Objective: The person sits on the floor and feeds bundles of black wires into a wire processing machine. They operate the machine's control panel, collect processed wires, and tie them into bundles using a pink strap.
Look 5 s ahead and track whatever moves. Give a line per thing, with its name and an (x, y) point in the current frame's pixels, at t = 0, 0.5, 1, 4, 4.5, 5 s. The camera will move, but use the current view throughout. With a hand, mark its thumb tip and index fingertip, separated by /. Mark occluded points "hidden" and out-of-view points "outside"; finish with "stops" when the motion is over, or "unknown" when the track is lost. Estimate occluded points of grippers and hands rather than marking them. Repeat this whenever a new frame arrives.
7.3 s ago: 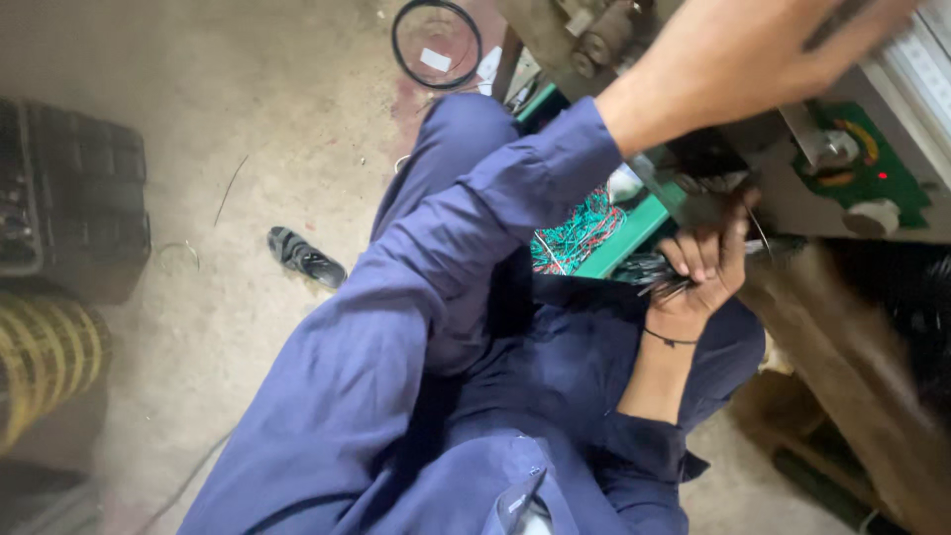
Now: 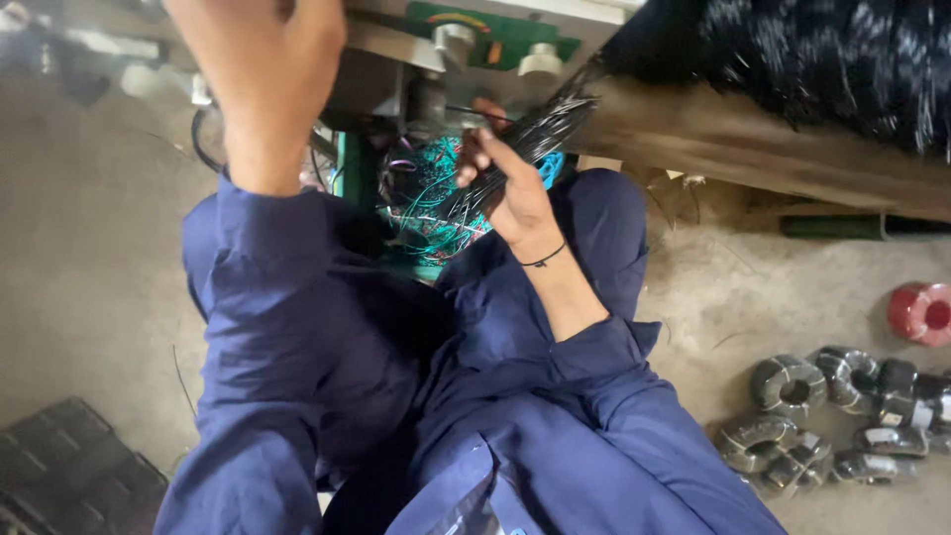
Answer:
right hand: (487, 134)/(479, 107) (487, 131)/(484, 116) (513, 120)/(504, 108) (499, 130)/(490, 124) (511, 131)/(498, 114) (527, 114)/(515, 89)

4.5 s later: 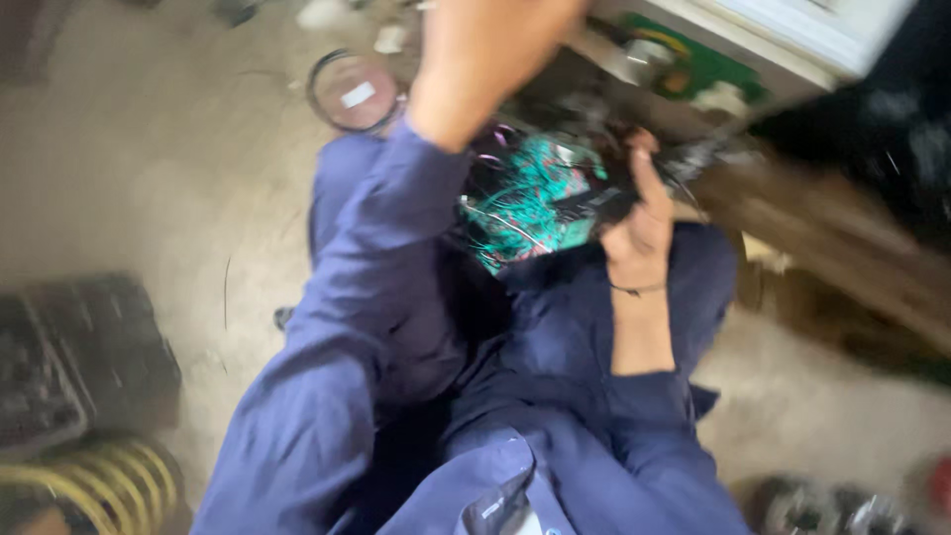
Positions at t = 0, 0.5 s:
right hand: (639, 159)/(631, 140) (659, 148)/(656, 121)

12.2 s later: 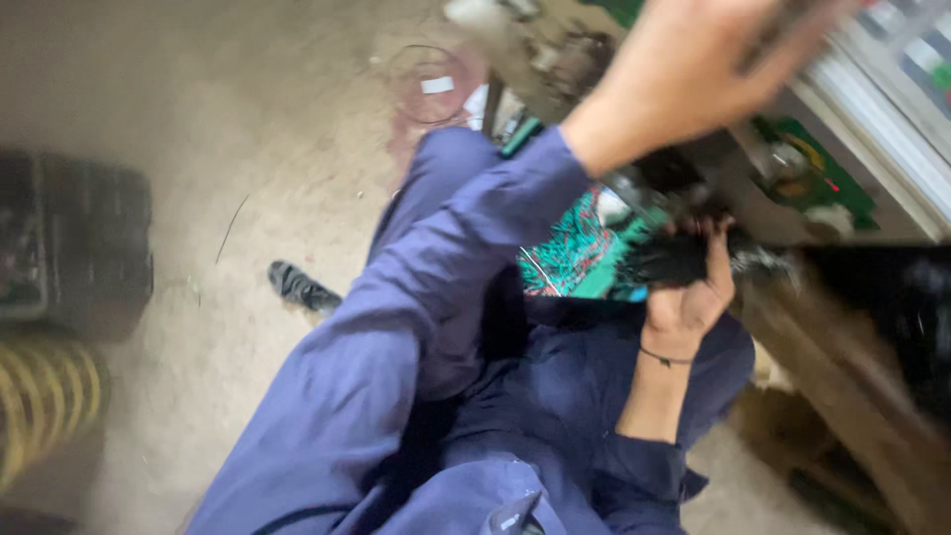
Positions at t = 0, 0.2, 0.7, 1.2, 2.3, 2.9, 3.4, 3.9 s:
left hand: (827, 32)/outside (837, 18)/outside (847, 18)/outside (850, 8)/outside (845, 14)/outside (852, 7)/outside unknown
right hand: (721, 238)/(728, 219) (717, 239)/(718, 223) (712, 236)/(718, 211) (713, 240)/(724, 219) (726, 243)/(734, 219) (736, 241)/(741, 215) (715, 237)/(723, 217) (707, 230)/(720, 199)

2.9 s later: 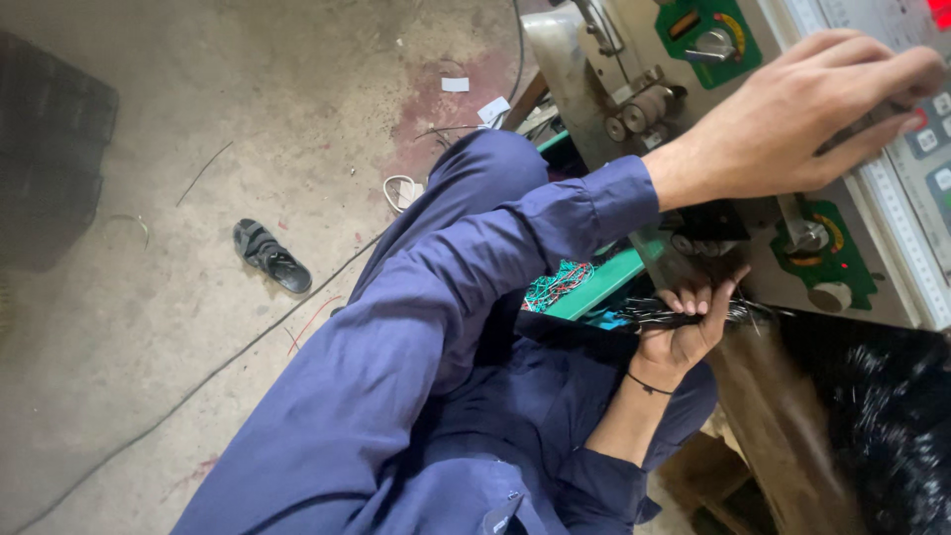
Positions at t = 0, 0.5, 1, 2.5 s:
bundle of cut black wires: (687, 312) (688, 311) (695, 306) (710, 317)
right hand: (731, 295)/(741, 274) (716, 288)/(726, 272) (712, 280)/(727, 256) (711, 292)/(716, 283)

